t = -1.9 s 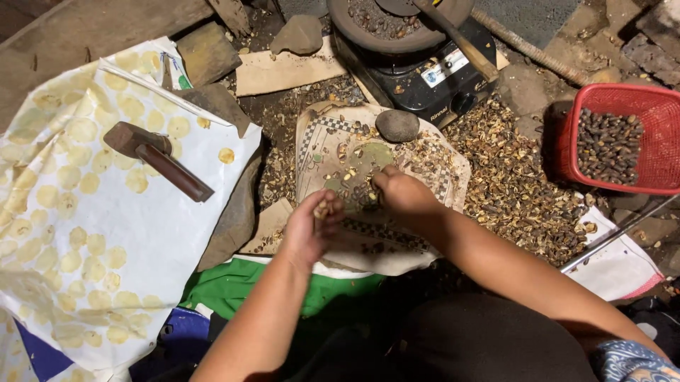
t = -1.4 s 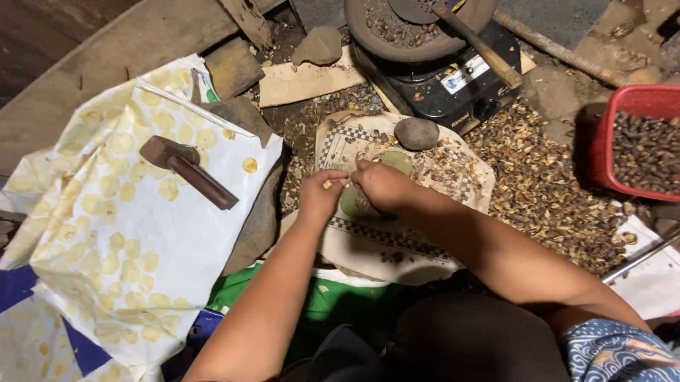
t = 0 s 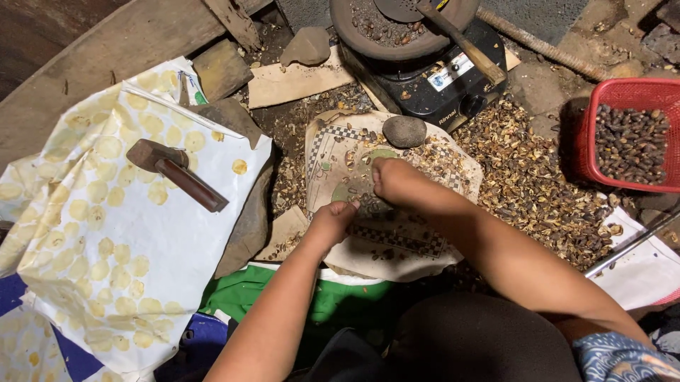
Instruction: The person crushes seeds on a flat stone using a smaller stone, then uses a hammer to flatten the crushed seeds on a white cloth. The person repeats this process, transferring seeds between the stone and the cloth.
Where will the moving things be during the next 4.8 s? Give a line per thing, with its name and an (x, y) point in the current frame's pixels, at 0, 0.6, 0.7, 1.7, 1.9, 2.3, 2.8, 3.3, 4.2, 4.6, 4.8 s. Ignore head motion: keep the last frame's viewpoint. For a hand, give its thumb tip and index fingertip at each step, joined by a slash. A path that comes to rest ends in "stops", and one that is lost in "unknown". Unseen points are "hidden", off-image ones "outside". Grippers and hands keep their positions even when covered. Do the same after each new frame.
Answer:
brown square-headed hammer: (169, 168) (169, 168) (169, 168) (169, 168) (169, 168) (176, 154) (89, 196) (144, 200) (57, 199) (136, 205) (125, 194)
handful of pale shelled seeds: hidden (356, 204) (358, 202) hidden hidden hidden (56, 291) stops
left hand: (355, 206)/(355, 219) (349, 185)/(366, 183) (348, 184)/(363, 177) (138, 183)/(152, 172) (134, 243)/(139, 237) (152, 229)/(147, 225) (178, 201)/(168, 206) (147, 237)/(146, 232) (164, 217)/(154, 210) (160, 235)/(136, 230) (137, 248)/(134, 243)
right hand: (382, 187)/(381, 184) (373, 182)/(371, 181) (375, 184)/(374, 187) (270, 172)/(266, 177) (212, 211)/(221, 204) (194, 160)/(212, 150) (123, 196)/(145, 192) (169, 202)/(188, 189) (88, 201)/(107, 194) (168, 210)/(182, 193) (150, 195)/(168, 180)

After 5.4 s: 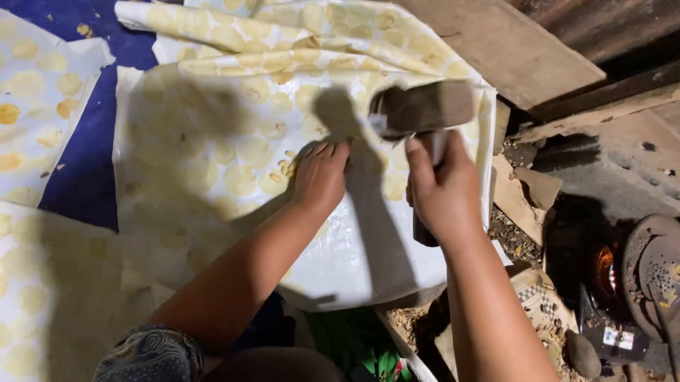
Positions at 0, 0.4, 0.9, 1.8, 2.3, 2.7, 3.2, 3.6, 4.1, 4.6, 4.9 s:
brown square-headed hammer: (426, 129) (362, 179) (412, 162) (337, 174) (436, 116) (346, 178) (350, 150) (307, 157) (377, 255) (460, 200) (348, 202)
left hand: (339, 168)/(342, 156) (300, 185)/(306, 174) (315, 185)/(321, 164) (292, 189)/(290, 166) (324, 172)/(325, 153) (282, 194)/(283, 187) (291, 168)/(281, 165) (247, 185)/(253, 180) (276, 204)/(272, 199) (320, 199)/(313, 195) (258, 178)/(259, 171)
right hand: (407, 148)/(422, 159) (354, 199)/(375, 196) (393, 185)/(391, 199) (332, 195)/(353, 188) (408, 141)/(404, 171) (339, 199)/(361, 195) (346, 167)/(359, 174) (303, 180)/(325, 174) (370, 278)/(390, 273) (424, 233)/(422, 222) (342, 225)/(368, 210)

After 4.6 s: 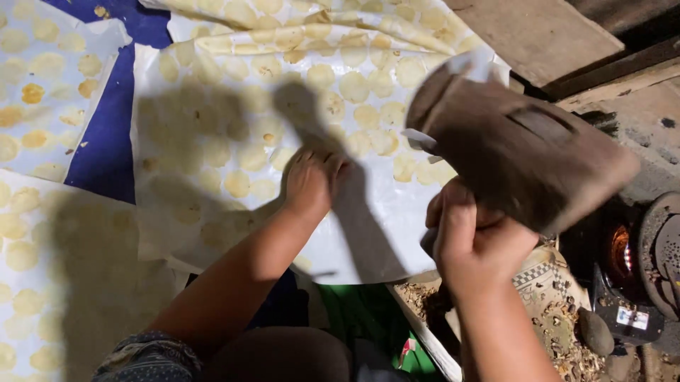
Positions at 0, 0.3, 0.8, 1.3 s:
brown square-headed hammer: (508, 164) (376, 173) (513, 152) (391, 150)
left hand: (349, 168)/(342, 164) (289, 141)/(291, 134) (351, 162)/(348, 153) (327, 146)/(321, 113)
right hand: (462, 200)/(461, 189) (368, 195)/(395, 184) (456, 172)/(442, 221) (379, 175)/(402, 174)

